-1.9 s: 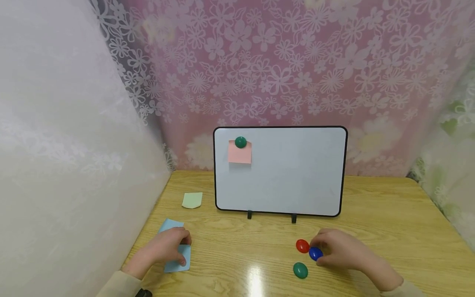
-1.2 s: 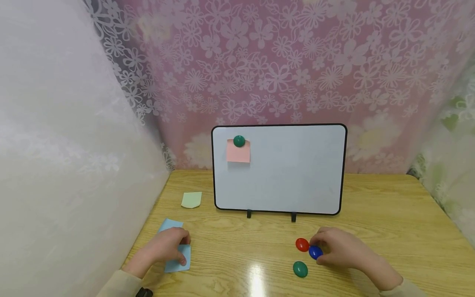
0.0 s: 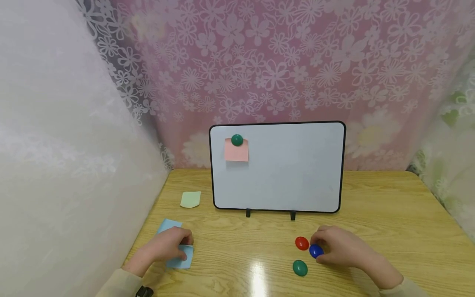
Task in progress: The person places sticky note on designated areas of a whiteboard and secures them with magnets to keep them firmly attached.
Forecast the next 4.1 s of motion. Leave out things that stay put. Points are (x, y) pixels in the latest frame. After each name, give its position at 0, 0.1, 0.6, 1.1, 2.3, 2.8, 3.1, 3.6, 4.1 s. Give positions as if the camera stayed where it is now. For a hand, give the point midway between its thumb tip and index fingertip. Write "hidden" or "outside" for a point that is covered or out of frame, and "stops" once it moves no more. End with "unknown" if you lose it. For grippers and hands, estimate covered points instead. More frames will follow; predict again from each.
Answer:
light blue sticky note: (180, 256) (180, 255) (179, 255) (181, 253) (195, 243) (202, 235) (208, 234) (214, 231) (218, 231)
round blue magnet: (316, 251) (316, 251) (317, 251) (318, 249) (316, 240) (314, 235) (310, 235) (308, 234) (307, 231)
left hand: (193, 253) (193, 253) (191, 253) (194, 251) (202, 236) (207, 229) (212, 227) (216, 225) (221, 225)
right hand: (318, 254) (318, 254) (318, 254) (319, 252) (317, 242) (314, 238) (311, 237) (309, 236) (308, 232)

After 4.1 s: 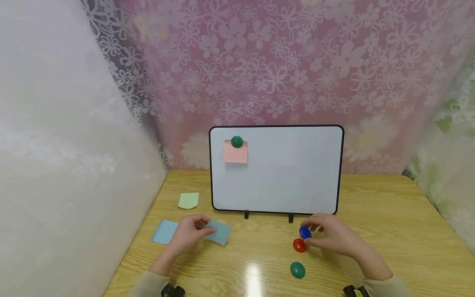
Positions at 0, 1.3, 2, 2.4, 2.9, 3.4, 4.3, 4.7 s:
light blue sticky note: (217, 232) (234, 224) (247, 204) (254, 200) (263, 191) (268, 186) (270, 174) (269, 166)
round blue magnet: (305, 233) (300, 224) (294, 205) (289, 199) (283, 189) (281, 180) (274, 168) (273, 160)
left hand: (220, 226) (236, 217) (248, 197) (254, 192) (262, 185) (267, 179) (268, 166) (268, 159)
right hand: (306, 234) (302, 225) (295, 206) (291, 201) (286, 191) (285, 182) (278, 169) (276, 161)

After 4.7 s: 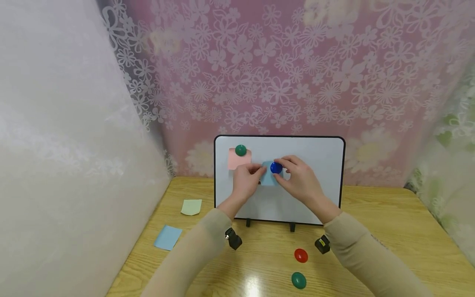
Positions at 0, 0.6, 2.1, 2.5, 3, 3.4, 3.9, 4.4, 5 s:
light blue sticky note: (272, 173) (272, 167) (268, 164) stops
round blue magnet: (276, 167) (276, 159) (270, 154) (268, 154) stops
left hand: (270, 167) (270, 160) (265, 156) stops
right hand: (279, 169) (279, 159) (273, 154) stops

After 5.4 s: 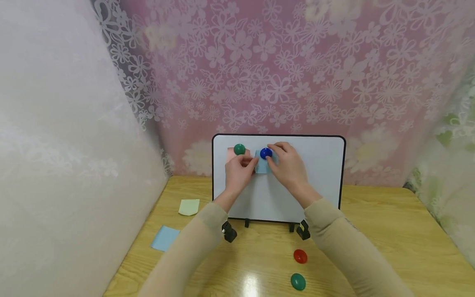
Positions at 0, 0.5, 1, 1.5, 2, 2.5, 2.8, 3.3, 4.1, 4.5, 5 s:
left hand: (261, 159) (261, 174) (264, 182) (265, 196) (258, 207) (254, 214) (255, 218) (249, 221) (214, 220) (188, 218) (175, 225)
right hand: (272, 152) (274, 162) (274, 175) (278, 192) (281, 205) (283, 215) (284, 220) (287, 230) (296, 242) (300, 247) (303, 249)

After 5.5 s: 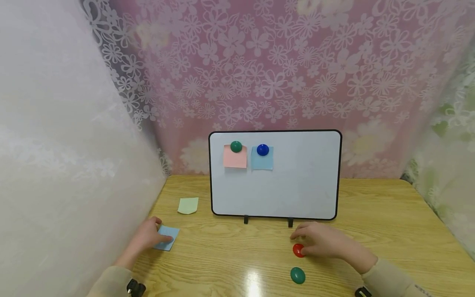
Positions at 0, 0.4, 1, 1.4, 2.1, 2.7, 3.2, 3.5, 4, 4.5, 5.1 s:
light blue sticky note: (165, 238) (165, 237) (166, 237) (167, 238) (167, 236) (168, 236) (168, 237) (168, 237) (168, 237) (170, 236) (173, 231)

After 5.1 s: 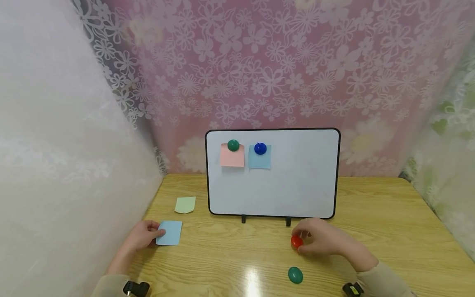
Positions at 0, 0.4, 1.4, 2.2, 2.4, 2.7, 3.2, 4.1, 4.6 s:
light blue sticky note: (168, 233) (172, 228) (188, 219) (203, 216) (206, 215) (212, 213) (229, 212) (249, 209) (262, 209)
round red magnet: (297, 243) (296, 239) (297, 233) (296, 230) (296, 229) (296, 227) (296, 223) (297, 219) (302, 213)
left hand: (168, 229) (171, 226) (187, 216) (202, 214) (204, 213) (211, 211) (226, 209) (246, 206) (258, 206)
right hand: (299, 243) (298, 239) (300, 234) (299, 232) (299, 231) (299, 229) (299, 225) (300, 220) (304, 214)

